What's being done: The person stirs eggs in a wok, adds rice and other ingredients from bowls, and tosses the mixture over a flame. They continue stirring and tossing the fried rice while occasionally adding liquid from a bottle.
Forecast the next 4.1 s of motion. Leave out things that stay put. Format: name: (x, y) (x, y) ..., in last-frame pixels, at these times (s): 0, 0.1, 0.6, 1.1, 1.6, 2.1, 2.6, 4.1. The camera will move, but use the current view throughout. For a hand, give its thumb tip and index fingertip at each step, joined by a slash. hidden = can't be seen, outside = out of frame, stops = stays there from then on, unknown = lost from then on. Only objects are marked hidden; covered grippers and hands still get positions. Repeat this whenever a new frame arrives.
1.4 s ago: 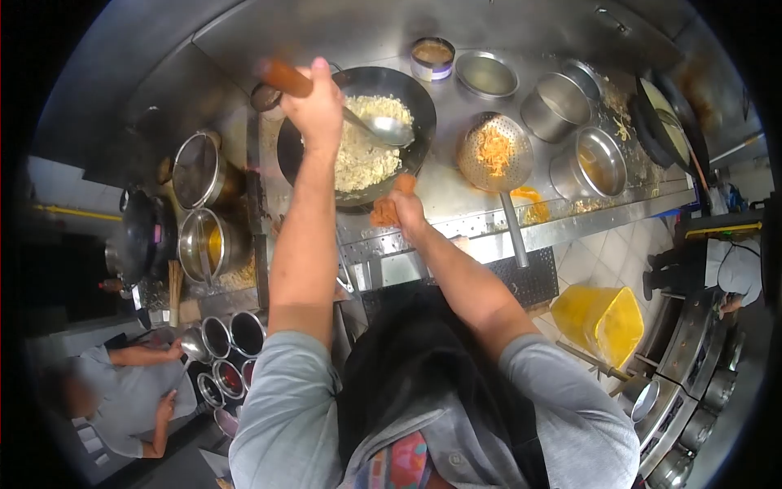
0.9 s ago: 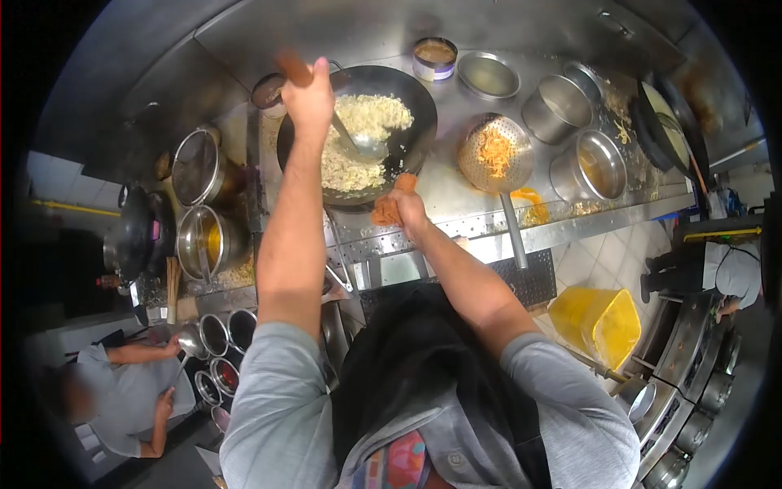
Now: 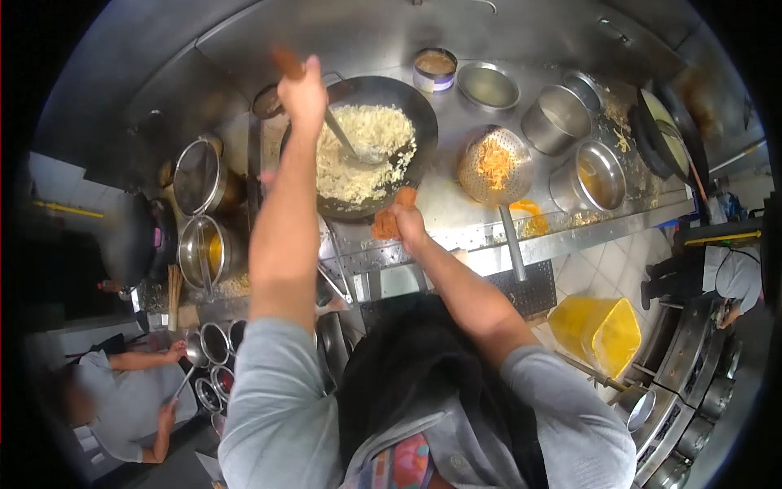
black wok: (360, 147) (361, 146) (358, 147) (357, 147) (356, 148) (356, 146) (359, 171) (378, 203)
metal ladle with wooden handle: (330, 119) (323, 107) (329, 115) (281, 102) (321, 152) (288, 112) (280, 160) (264, 200)
orange cloth: (385, 224) (384, 223) (382, 225) (382, 225) (383, 225) (385, 225) (383, 251) (422, 296)
left hand: (310, 65)/(305, 81) (310, 35)/(304, 52) (299, 58)/(298, 69) (242, 42)/(251, 57) (306, 105)/(305, 125) (266, 53)/(274, 75) (235, 72)/(235, 90) (195, 147)/(209, 178)
right hand: (392, 210)/(387, 210) (390, 208)/(384, 207) (386, 207)/(379, 210) (387, 209)/(377, 213) (387, 209)/(382, 212) (388, 206)/(378, 215) (386, 232)/(378, 235) (424, 280)/(413, 278)

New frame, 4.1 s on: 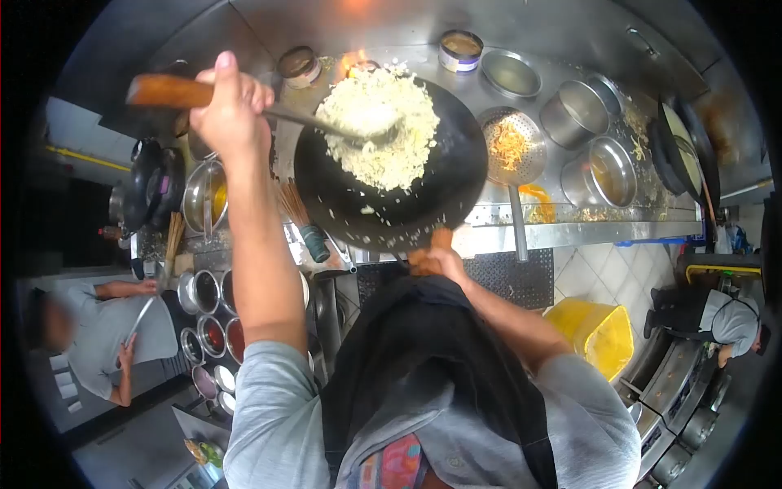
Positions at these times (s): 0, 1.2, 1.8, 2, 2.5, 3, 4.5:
black wok: (390, 161) (378, 108) (375, 108) (374, 107) (379, 121) (394, 157) (374, 109)
metal ladle with wooden handle: (281, 114) (328, 57) (336, 49) (344, 69) (292, 90) (279, 94) (353, 146)
orange cloth: (422, 260) (391, 185) (392, 184) (393, 183) (408, 200) (428, 256) (391, 185)
left hand: (228, 56)/(234, 86) (323, 0)/(321, 20) outside (325, 20)/(324, 31) (256, 27)/(251, 41) (222, 39)/(223, 58) (355, 179)/(344, 161)
right hand: (425, 243)/(415, 241) (398, 168)/(389, 172) (397, 167)/(388, 170) (397, 163)/(387, 168) (412, 181)/(407, 184) (430, 239)/(418, 237) (393, 169)/(390, 173)

